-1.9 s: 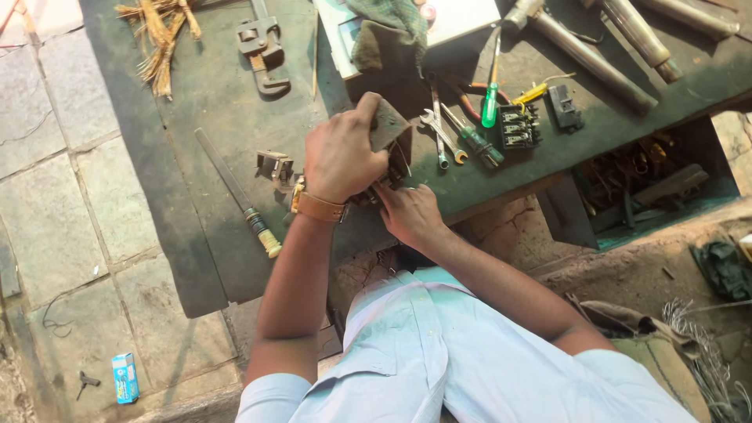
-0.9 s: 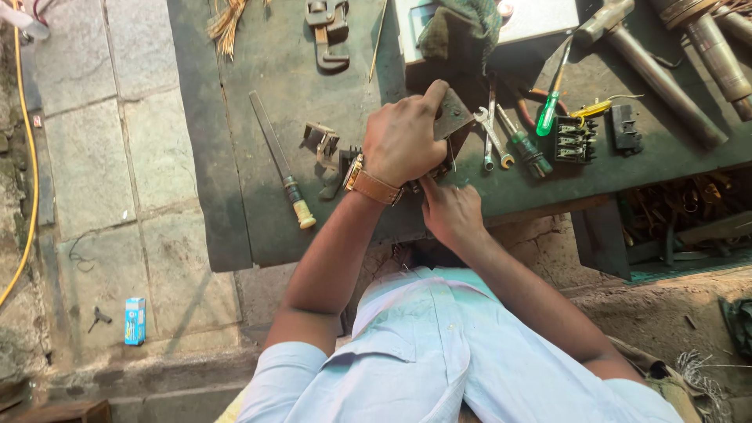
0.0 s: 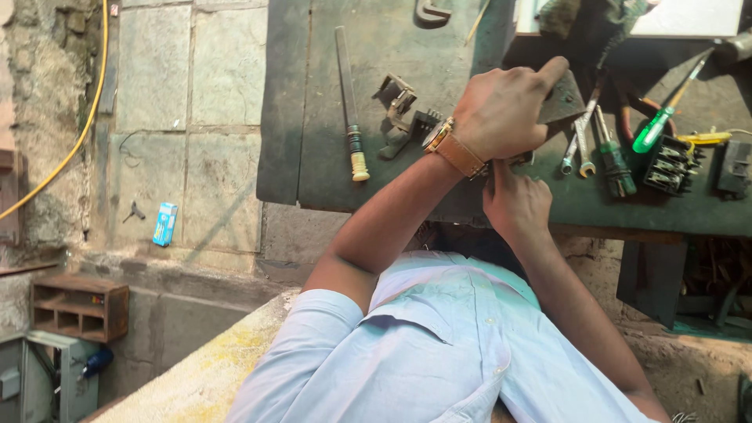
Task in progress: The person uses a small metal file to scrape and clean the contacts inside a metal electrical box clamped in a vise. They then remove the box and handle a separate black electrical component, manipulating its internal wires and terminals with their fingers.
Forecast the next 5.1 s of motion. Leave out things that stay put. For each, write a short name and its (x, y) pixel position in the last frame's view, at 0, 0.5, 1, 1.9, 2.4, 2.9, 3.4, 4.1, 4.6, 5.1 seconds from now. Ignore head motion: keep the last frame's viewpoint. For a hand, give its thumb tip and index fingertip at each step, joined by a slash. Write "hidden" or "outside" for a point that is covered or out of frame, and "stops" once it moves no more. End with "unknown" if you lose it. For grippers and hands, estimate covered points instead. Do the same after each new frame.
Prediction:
rusty metal electrical box: (537, 120) (541, 123) (539, 116) (525, 137) (521, 142) stops
left hand: (528, 124)/(553, 72) (533, 125)/(557, 73) (529, 121)/(554, 64) (527, 134)/(556, 81) (518, 137)/(544, 87) (518, 137)/(544, 87) (512, 138)/(540, 88) (514, 143)/(539, 93) (509, 141)/(535, 93) (516, 135)/(544, 83)
right hand: (491, 186)/(498, 153) (487, 186)/(501, 163) (490, 187)/(499, 150) (484, 197)/(481, 164) (482, 192)/(473, 164) (479, 194)/(471, 162) (476, 199)/(470, 161) (473, 197)/(468, 164) (470, 196)/(466, 160) (474, 193)/(473, 161)

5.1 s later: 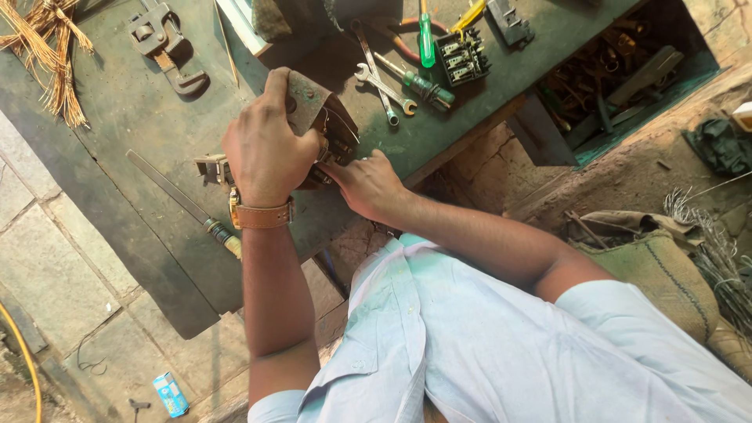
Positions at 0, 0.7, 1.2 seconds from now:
left hand: (308, 128)/(286, 73) (317, 118)/(297, 97) (322, 114)/(301, 103)
right hand: (345, 184)/(321, 161) (334, 199)/(321, 158) (354, 179)/(343, 161)

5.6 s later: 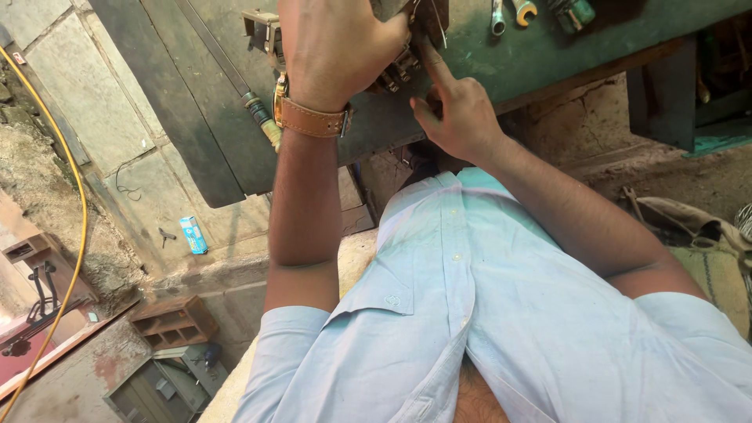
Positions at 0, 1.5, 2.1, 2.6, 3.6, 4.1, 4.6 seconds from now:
rusty metal electrical box: (394, 29) outside outside outside outside outside outside
left hand: (403, 8)/outside outside outside outside outside outside outside
right hand: (418, 105)/(429, 29) (366, 77)/outside (395, 69)/outside (395, 47)/outside (397, 49)/outside (392, 48)/outside (394, 48)/outside

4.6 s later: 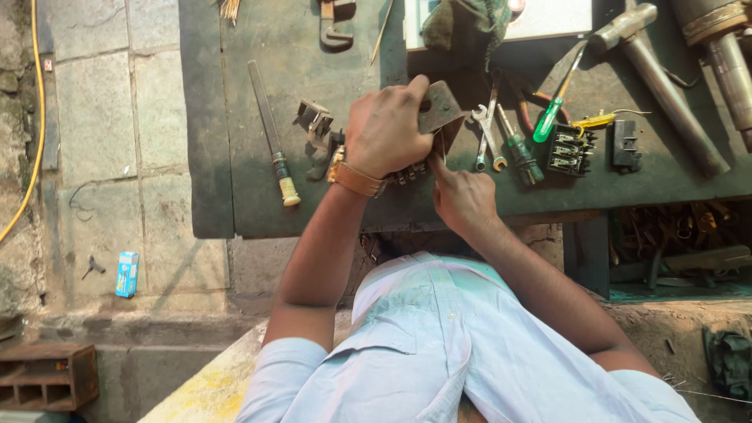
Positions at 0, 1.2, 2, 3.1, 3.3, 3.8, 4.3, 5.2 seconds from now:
rusty metal electrical box: (425, 132) (427, 127) (435, 123) (439, 116) (439, 118) (437, 113) (421, 115) (411, 129)
left hand: (422, 129)/(415, 99) (422, 130)/(418, 91) (431, 128)/(424, 95) (433, 121)/(427, 91) (432, 123)/(428, 93) (429, 118)/(425, 88) (414, 121)/(407, 87) (406, 128)/(401, 100)
right hand: (438, 186)/(435, 144) (414, 196)/(434, 141) (436, 183)/(441, 146) (444, 182)/(440, 135) (442, 180)/(441, 138) (425, 180)/(426, 154) (419, 161)/(416, 161) (461, 154)/(450, 159)

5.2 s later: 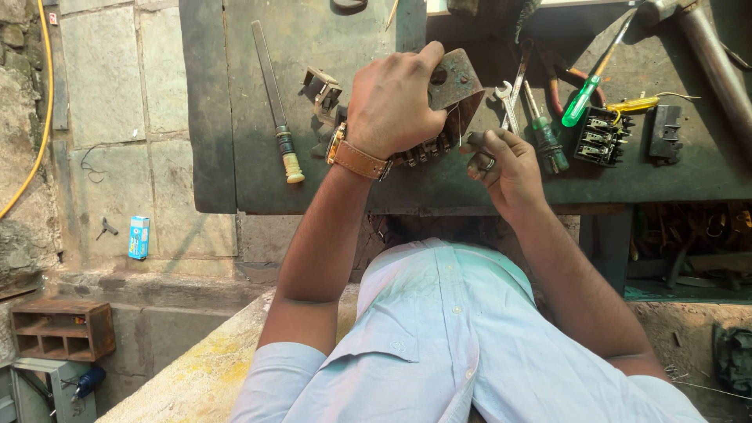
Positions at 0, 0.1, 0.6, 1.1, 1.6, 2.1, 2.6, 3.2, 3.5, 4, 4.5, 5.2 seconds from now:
rusty metal electrical box: (437, 106) (437, 105) (435, 106) (435, 105) (436, 104) (435, 105) (436, 106) (448, 98) (453, 99) (464, 87) stops
small black contact piece: (477, 141) (479, 141) (460, 130) (454, 139) hidden hidden hidden hidden hidden hidden hidden hidden
left hand: (431, 105)/(428, 70) (431, 104)/(427, 69) (431, 107)/(427, 69) (432, 108)/(428, 64) (430, 108)/(429, 65) (433, 107)/(429, 66) (435, 106)/(432, 72) (447, 103)/(439, 65) (453, 100)/(445, 63) (458, 95)/(453, 58) (460, 85)/(459, 50) (461, 84)/(458, 47)
right hand: (491, 136)/(478, 141) (482, 139)/(477, 141) (450, 146)/(444, 134) (451, 152)/(447, 141) (443, 168)/(444, 143) (432, 174)/(447, 127) (437, 173)/(448, 125) (445, 164)/(453, 125) (447, 160)/(456, 124) (452, 152)/(461, 115) (452, 149)/(460, 119) (447, 150)/(455, 123)

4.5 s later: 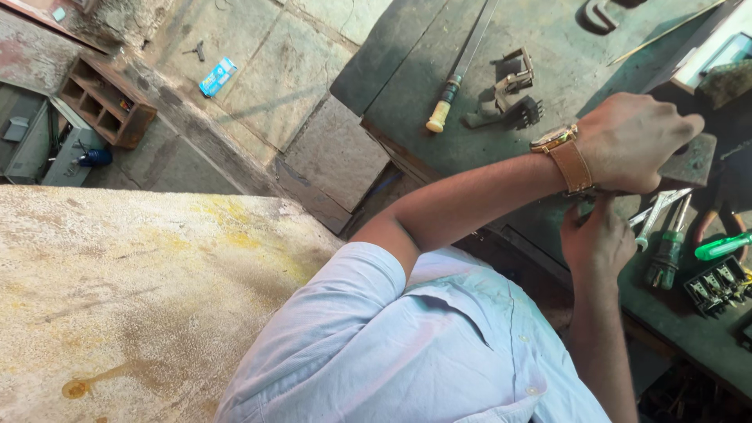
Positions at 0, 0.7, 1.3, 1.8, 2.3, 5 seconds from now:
right hand: (572, 207)/(602, 190) (569, 205)/(597, 190) (559, 208)/(588, 184) (574, 218)/(621, 189) (567, 210)/(591, 186) (562, 193)/(572, 189)

